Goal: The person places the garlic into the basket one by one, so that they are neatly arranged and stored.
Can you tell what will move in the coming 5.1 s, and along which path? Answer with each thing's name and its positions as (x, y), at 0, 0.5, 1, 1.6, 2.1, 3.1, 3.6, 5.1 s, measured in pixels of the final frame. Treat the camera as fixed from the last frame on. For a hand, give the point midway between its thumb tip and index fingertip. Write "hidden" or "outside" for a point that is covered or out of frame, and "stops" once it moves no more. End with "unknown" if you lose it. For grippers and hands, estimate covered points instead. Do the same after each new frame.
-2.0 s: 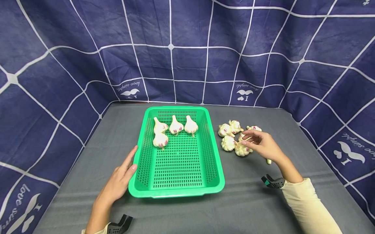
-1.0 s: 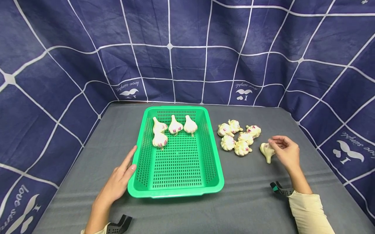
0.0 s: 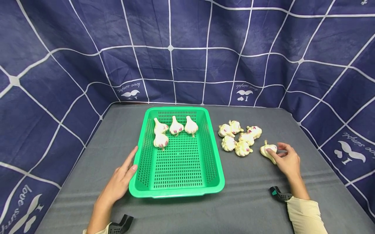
white garlic bulb: (268, 151) (267, 150) (268, 149) (267, 149) (265, 146) (247, 138) (235, 133) (202, 122)
right hand: (274, 148) (271, 149) (270, 148) (266, 149) (266, 145) (251, 136) (236, 134) (199, 123)

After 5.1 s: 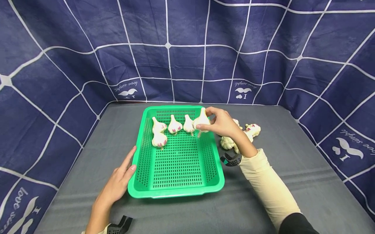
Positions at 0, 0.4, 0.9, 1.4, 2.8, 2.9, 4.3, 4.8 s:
white garlic bulb: (202, 122) (190, 120) (178, 123) (171, 131) (174, 140) stops
right hand: (199, 121) (187, 119) (174, 124) (169, 131) (173, 140) (173, 140) (190, 127) (202, 127)

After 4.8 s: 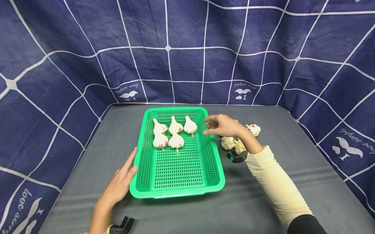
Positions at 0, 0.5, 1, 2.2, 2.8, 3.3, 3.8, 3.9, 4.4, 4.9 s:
right hand: (202, 128) (217, 131) (230, 136) (243, 146) (242, 149) (241, 150) (242, 152) (242, 153) (242, 153) (242, 149)

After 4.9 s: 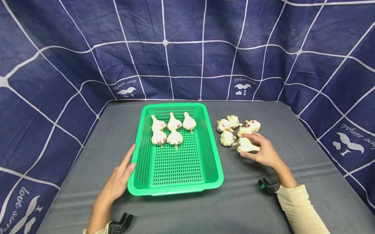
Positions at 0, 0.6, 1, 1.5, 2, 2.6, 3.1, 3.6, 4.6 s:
white garlic bulb: (245, 145) (241, 138) (237, 134) (227, 127) (211, 123) (197, 123) (189, 127) (188, 130) (188, 134)
right hand: (241, 146) (238, 140) (236, 136) (227, 128) (210, 125) (196, 125) (192, 129) (190, 131) (190, 136)

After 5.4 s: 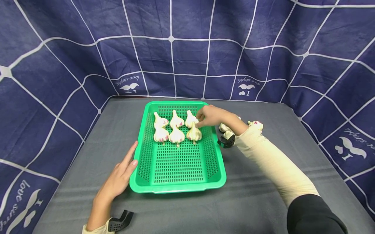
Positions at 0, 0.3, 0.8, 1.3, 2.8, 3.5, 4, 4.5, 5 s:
white garlic bulb: (229, 135) (229, 135) (229, 135) (229, 135) (229, 135) (233, 139) (234, 139) (237, 138) (237, 137)
right hand: (194, 123) (198, 122) (212, 120) (225, 124) (230, 140) (232, 142) (233, 143) (231, 142) (230, 140)

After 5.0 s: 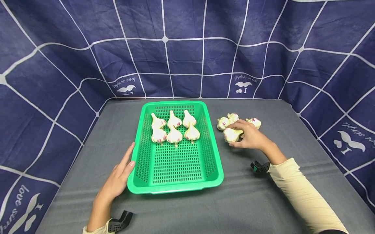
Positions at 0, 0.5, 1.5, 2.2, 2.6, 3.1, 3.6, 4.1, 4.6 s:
white garlic bulb: (231, 135) (231, 132) (228, 125) (220, 121) (213, 118) (205, 116) (198, 117) (190, 117) (183, 119)
right hand: (228, 138) (229, 135) (226, 128) (216, 125) (210, 120) (202, 119) (196, 121) (187, 121) (179, 122)

